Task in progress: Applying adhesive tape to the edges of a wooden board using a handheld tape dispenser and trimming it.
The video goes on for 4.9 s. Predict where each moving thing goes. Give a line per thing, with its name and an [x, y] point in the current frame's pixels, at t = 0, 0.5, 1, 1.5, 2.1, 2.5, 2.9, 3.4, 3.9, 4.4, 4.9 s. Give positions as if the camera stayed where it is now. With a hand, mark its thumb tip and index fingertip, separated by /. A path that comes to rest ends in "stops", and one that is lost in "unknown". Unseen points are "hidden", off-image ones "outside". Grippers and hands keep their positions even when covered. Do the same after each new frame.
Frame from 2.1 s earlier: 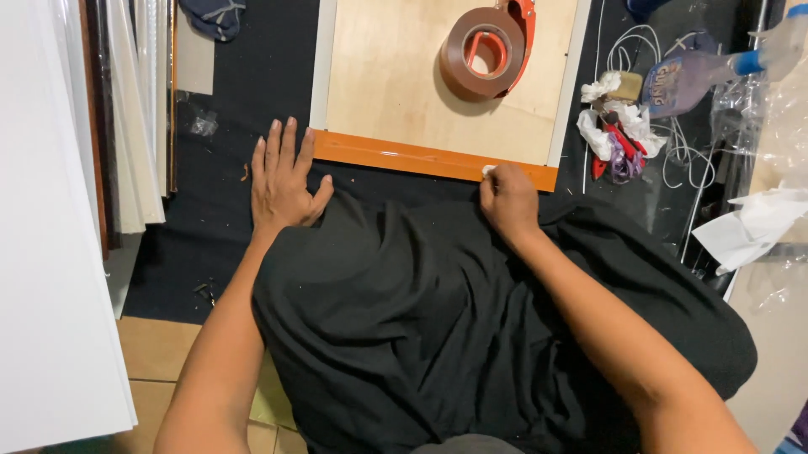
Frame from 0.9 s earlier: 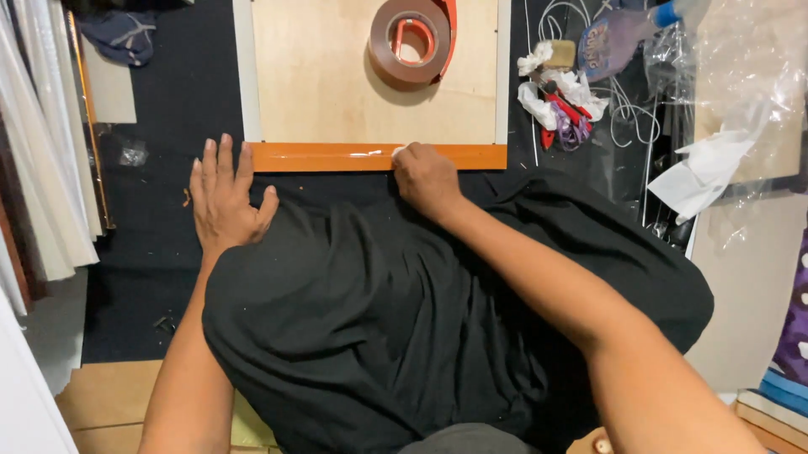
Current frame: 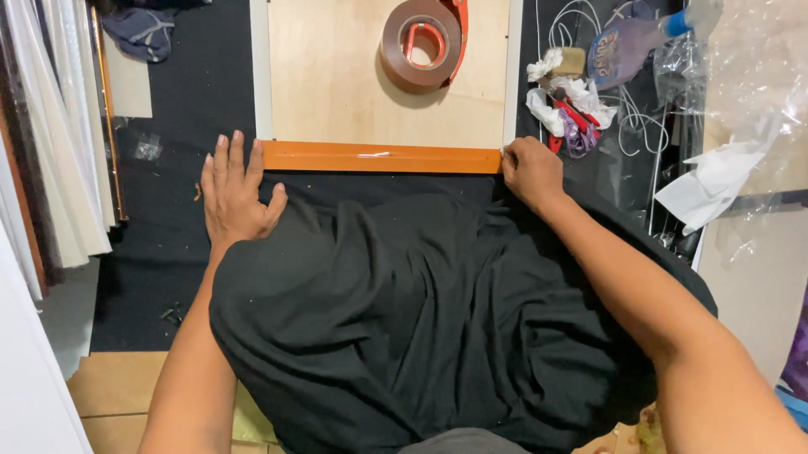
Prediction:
orange tape dispenser with brown tape roll: [425, 44] [425, 44] [425, 44] [425, 44] [425, 44] [425, 44] [425, 44] [425, 44] [425, 44] [424, 54] [445, 33]
small white tissue wad: [504, 151] [503, 159] [525, 153] [548, 148] stops
left hand: [282, 183]/[260, 138] [277, 177]/[256, 133] [273, 177]/[241, 133] [279, 174]/[254, 153] [290, 163]/[266, 137] [298, 185]/[285, 155] [284, 223]/[267, 187] [248, 299]/[229, 273] [197, 346]/[179, 326] [153, 348]/[133, 332] [174, 368]/[156, 357]
right hand: [506, 157]/[511, 156] [506, 166]/[505, 168] [529, 160]/[530, 157] [507, 150]/[512, 146] [516, 150]/[527, 141] [519, 158]/[525, 152] [564, 177]/[572, 154] [572, 188]/[573, 164] [451, 10]/[505, 15] [421, 78]/[450, 67] [453, 44]/[473, 43]

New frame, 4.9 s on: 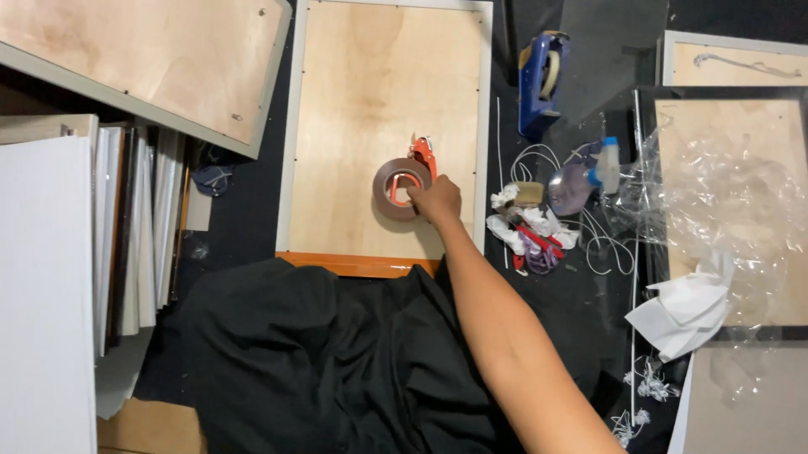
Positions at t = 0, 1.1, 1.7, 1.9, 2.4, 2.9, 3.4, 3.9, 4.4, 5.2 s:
orange tape dispenser with brown tape roll: [407, 184] [408, 166] [375, 158] [366, 161] [363, 164] [358, 175] [361, 176] [358, 191] [384, 205] [407, 176]
left hand: [187, 413]/[178, 402] [326, 136]/[347, 161] [314, 135]/[329, 152] [322, 134]/[331, 153] [326, 138]/[329, 156] [328, 139]/[322, 158] [333, 150]/[330, 157] [336, 167]/[334, 172] [338, 170]/[335, 170] [369, 115]/[364, 114]
right hand: [408, 193]/[432, 188] [405, 177]/[430, 153] [378, 173]/[390, 149] [373, 175]/[381, 153] [371, 176]/[377, 153] [375, 186]/[376, 161] [375, 186]/[375, 160] [362, 199]/[365, 164] [390, 216]/[390, 176] [419, 203]/[431, 151]

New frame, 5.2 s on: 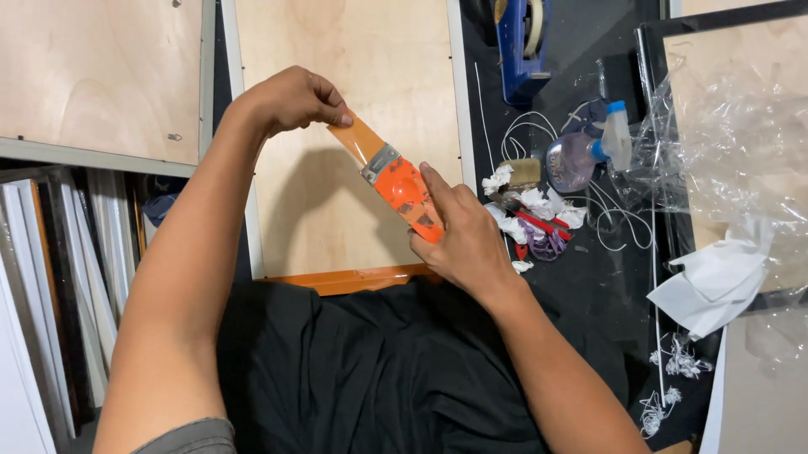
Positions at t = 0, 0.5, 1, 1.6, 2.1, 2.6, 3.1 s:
orange tape dispenser with brown tape roll: [404, 192] [412, 180] [413, 176] [427, 133] [431, 110] [432, 86] [433, 83]
left hand: [345, 125]/[338, 125] [354, 99]/[354, 84] [362, 84]/[354, 87] [401, 53]/[403, 52] [417, 44]/[415, 44] [435, 26]/[432, 23] [426, 9]/[422, 5]
right hand: [420, 235]/[426, 168] [419, 217]/[441, 158] [418, 214]/[441, 155] [415, 161]/[453, 111] [420, 125]/[460, 88] [411, 113]/[437, 95] [418, 110]/[449, 94]

